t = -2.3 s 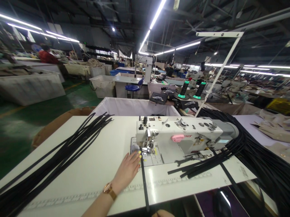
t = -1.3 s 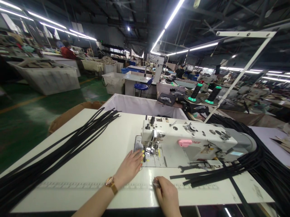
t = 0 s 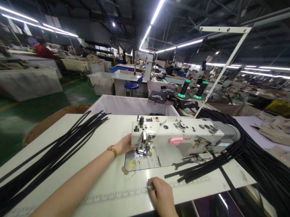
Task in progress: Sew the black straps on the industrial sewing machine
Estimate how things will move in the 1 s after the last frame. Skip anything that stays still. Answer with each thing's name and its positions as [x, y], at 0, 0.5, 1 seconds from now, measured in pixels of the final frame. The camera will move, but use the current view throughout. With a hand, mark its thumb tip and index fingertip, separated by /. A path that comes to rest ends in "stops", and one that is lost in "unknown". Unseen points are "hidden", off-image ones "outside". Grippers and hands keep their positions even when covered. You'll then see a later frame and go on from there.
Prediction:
black strap: hidden [124, 129] [115, 135]
left hand: [136, 145]/[139, 142] [134, 149]/[133, 149] [130, 161]/[134, 156]

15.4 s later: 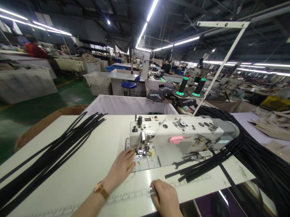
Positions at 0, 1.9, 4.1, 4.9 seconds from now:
black strap: hidden [207, 176] outside [139, 180]
left hand: [134, 163]/[137, 154] [131, 164]/[131, 158] outside/[134, 216] [133, 169]/[137, 161]
right hand: [156, 189]/[153, 189] [208, 183]/[199, 173] outside [139, 181]/[137, 173]

